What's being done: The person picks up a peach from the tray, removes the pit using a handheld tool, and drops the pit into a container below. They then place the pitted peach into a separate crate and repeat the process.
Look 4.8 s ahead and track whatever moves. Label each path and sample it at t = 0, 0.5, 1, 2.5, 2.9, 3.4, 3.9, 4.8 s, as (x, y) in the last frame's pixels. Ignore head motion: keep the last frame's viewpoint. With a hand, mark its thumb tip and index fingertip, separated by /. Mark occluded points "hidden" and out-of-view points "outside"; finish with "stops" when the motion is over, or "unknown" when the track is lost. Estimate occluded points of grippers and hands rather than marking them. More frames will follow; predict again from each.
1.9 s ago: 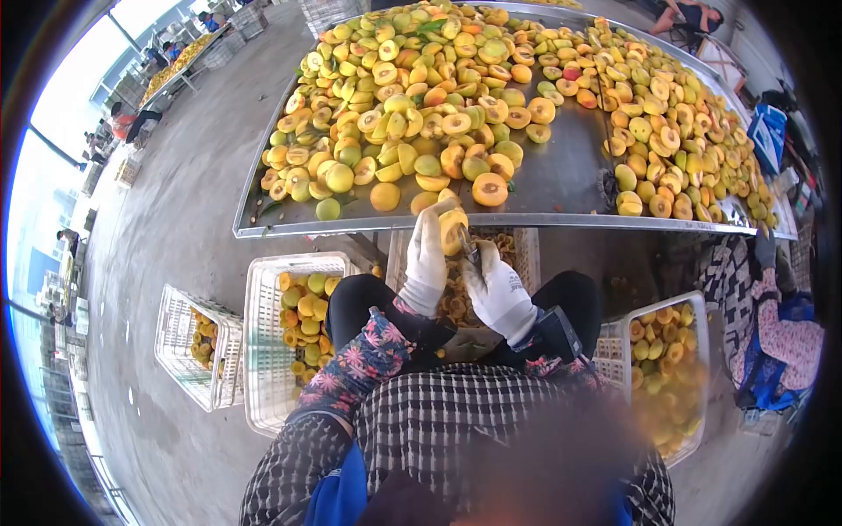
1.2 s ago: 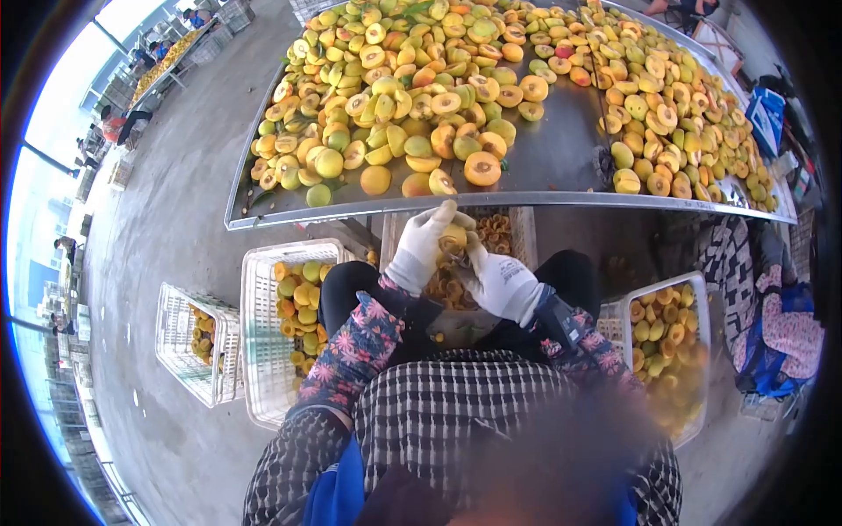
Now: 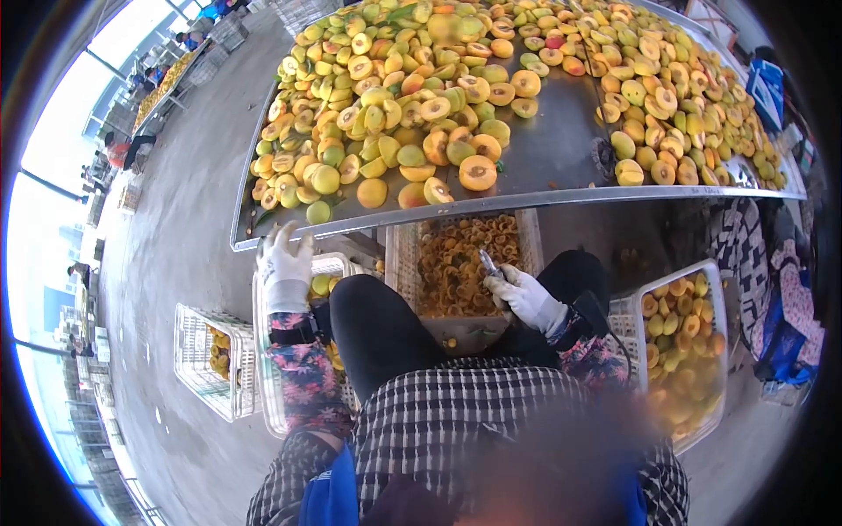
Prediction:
metal pitting tool: (489, 264) (492, 261) (493, 250) (437, 255) (424, 273) (422, 276) (377, 270) (414, 281)
large orange peach half: (478, 172) (457, 147) (428, 180) (421, 234) (415, 253) (412, 252) (372, 249) (413, 258)
left hand: (305, 237)/(291, 226) (487, 166)/(470, 149) (411, 156)/(431, 151) (381, 199)/(423, 197) (394, 212)/(423, 230) (397, 210)/(423, 234) (346, 207)/(377, 227) (383, 221)/(410, 231)
right hand: (488, 282)/(489, 287) (489, 275)/(493, 284) (491, 269)/(489, 268) (443, 288)/(433, 267) (423, 289)/(421, 275) (420, 293)/(424, 283) (375, 295)/(382, 289) (413, 300)/(412, 297)

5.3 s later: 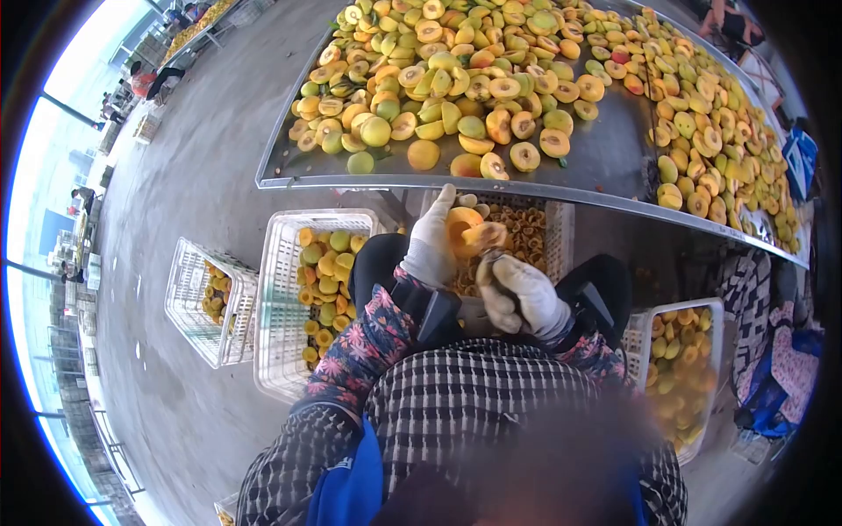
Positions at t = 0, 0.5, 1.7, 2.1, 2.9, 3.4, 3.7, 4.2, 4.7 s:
metal pitting tool: (488, 255) (510, 259) (496, 201) (487, 217) (482, 244) (476, 246) (477, 240) (484, 246) (498, 254)
large orange peach half: (463, 231) (359, 227) hidden hidden hidden hidden hidden hidden hidden
orange peach half: (422, 154) (422, 154) (461, 185) (473, 199) (470, 219) (468, 225) (472, 224) (480, 226) (477, 216)
left hand: (442, 187)/(472, 202) (341, 215)/(354, 197) (444, 160)/(468, 156) (453, 168)/(482, 172) (438, 166)/(482, 199) (450, 172)/(482, 210) (457, 175)/(482, 206) (474, 183)/(493, 208) (463, 175)/(483, 193)
right hand: (502, 259)/(486, 281) (513, 275)/(519, 249) (498, 225)/(508, 197) (486, 238)/(498, 222) (480, 258)/(486, 238) (476, 264)/(480, 242) (477, 258)/(469, 273) (481, 262)/(475, 278) (506, 268)/(500, 282)

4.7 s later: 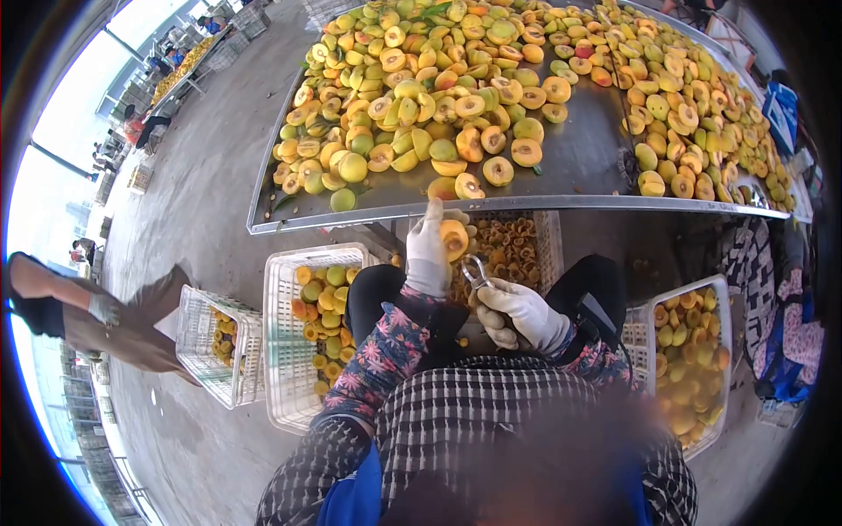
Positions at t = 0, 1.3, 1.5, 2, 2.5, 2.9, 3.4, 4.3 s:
metal pitting tool: (475, 274) (518, 276) (520, 280) (490, 235) (456, 242) (460, 240) (466, 250) (484, 248)
pale yellow peach half: (468, 187) (468, 187) (484, 182) (429, 206) (443, 226) (450, 225) (455, 230) (481, 231)
left hand: (433, 201)/(456, 215) (467, 188)/(443, 186) (487, 186)/(466, 173) (414, 193)/(424, 182) (410, 202)/(442, 199) (407, 202)/(445, 202) (423, 210)/(447, 213) (452, 198)/(476, 198)
right hand: (484, 286)/(481, 300) (515, 283)/(527, 275) (517, 287)/(530, 279) (492, 262)/(496, 249) (462, 263)/(473, 248) (463, 262)/(472, 242) (473, 262)/(475, 253) (478, 264)/(470, 249)

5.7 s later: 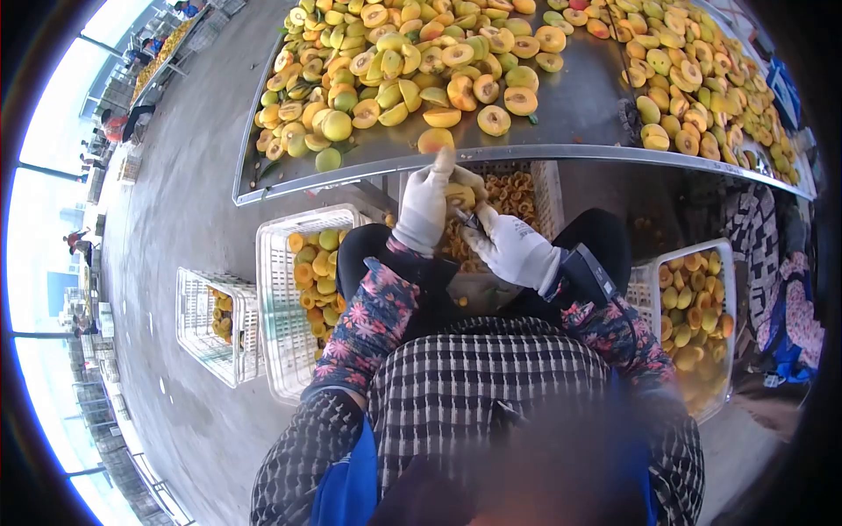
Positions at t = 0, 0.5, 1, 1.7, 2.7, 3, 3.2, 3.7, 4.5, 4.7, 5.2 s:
metal pitting tool: (468, 221) (465, 214) (505, 229) (509, 208) (470, 209) (472, 197) (473, 215) (467, 220) (467, 221) (463, 221) (503, 226)
red-blushed peach half: (435, 141) (435, 141) (435, 141) (399, 127) (453, 181) (453, 173) (457, 190) (459, 196) (457, 198) (460, 199) hidden
left hand: (446, 149)/(469, 183) (433, 146)/(462, 171) (321, 176)/(306, 170) (373, 109)/(401, 100) (422, 139)/(466, 164) (403, 152)/(452, 144) (423, 148)/(467, 169) (448, 147)/(474, 184) (431, 149)/(471, 179) (434, 146)/(473, 175) (373, 146)/(358, 144)
right hand: (470, 231)/(477, 222) (475, 221)/(467, 244) (513, 243)/(511, 212) (511, 225)/(513, 193) (472, 233)/(478, 206) (473, 221)/(481, 199) (477, 232)/(481, 208) (470, 246)/(474, 218) (466, 240)/(458, 247) (475, 237)/(467, 249) (505, 241)/(508, 219)

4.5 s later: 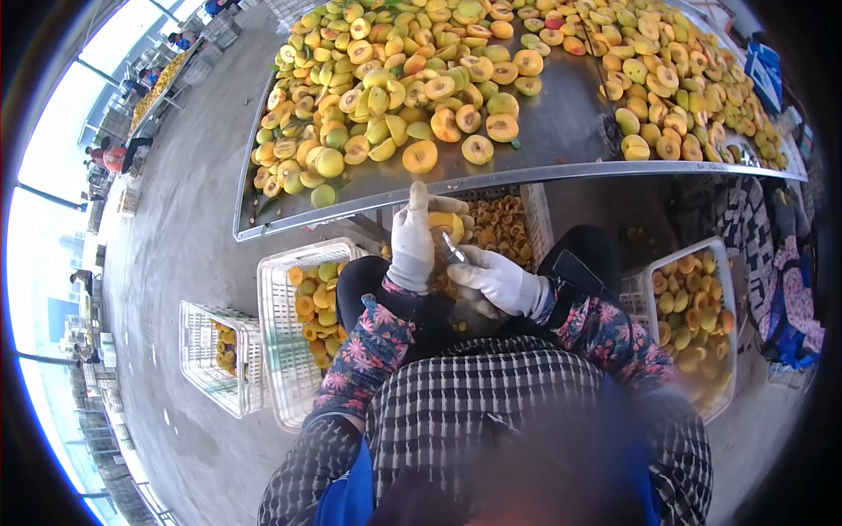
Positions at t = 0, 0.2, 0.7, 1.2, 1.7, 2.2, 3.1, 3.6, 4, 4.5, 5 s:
metal pitting tool: (454, 249) (449, 249) (491, 251) (470, 233) (441, 209) (455, 236) (457, 233) (476, 223) (486, 255) (487, 246) (477, 188)
orange-yellow peach half: (420, 156) (420, 156) (420, 156) (416, 153) (370, 210) (422, 217) (446, 216) (430, 206) hidden hidden hidden
yellow-green peach half: (383, 150) (383, 150) (383, 150) (383, 150) (383, 150) (383, 150) (383, 150) (383, 150) (383, 150) (385, 149) (435, 209)
left hand: (415, 184)/(456, 209) (418, 181)/(457, 205) (363, 183)/(350, 180) (435, 148)/(415, 137) (369, 187)/(386, 170) (403, 191)/(435, 187) (405, 182)/(444, 191) (408, 177)/(433, 176) (320, 203)/(324, 202) (393, 163)/(377, 145) (424, 232)/(432, 201)
right hand: (453, 267)/(447, 274) (461, 264)/(455, 275) (493, 265)/(496, 244) (486, 272)/(489, 266) (450, 239)/(448, 214) (462, 251)/(469, 230) (462, 251)/(455, 263) (478, 244)/(483, 238) (487, 267)/(496, 251) (489, 263)/(501, 251) (476, 211)/(466, 198)

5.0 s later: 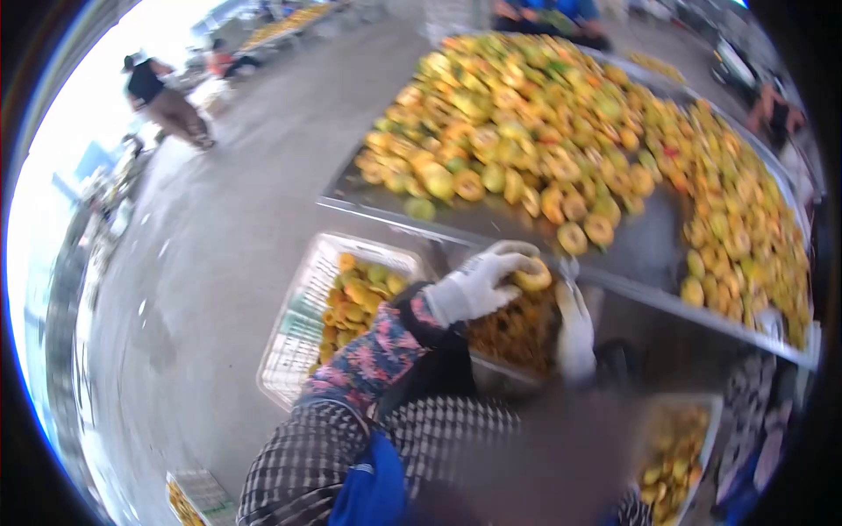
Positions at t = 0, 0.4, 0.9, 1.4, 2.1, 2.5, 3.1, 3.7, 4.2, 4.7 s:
metal pitting tool: (568, 274) (552, 284) (527, 319) (522, 325) (535, 320) (568, 311) hidden hidden (502, 265) hidden
yellow-green peach half: (531, 275) (521, 290) (518, 295) (521, 300) (530, 303) hidden hidden hidden hidden hidden
yellow peach half: (470, 185) (470, 185) (470, 185) (470, 185) (470, 185) (470, 185) (467, 182) (458, 198) (489, 249) (510, 256)
left hand: (517, 290)/(537, 269) (502, 250)/(523, 257) (499, 252)/(520, 269) (515, 256)/(530, 281) (539, 260)/(546, 297) (484, 230)/(482, 239) (463, 182)/(461, 169) (448, 193)/(460, 188) (465, 223)/(494, 223) (507, 230)/(524, 244)
right hand: (560, 292)/(555, 277) (538, 303)/(550, 284) (520, 330)/(534, 317) (517, 343)/(528, 326) (532, 332)/(520, 344) (568, 327)/(570, 316) (552, 337)/(560, 309) (531, 335)/(533, 313) (503, 286)/(514, 261) (527, 301)/(527, 276)

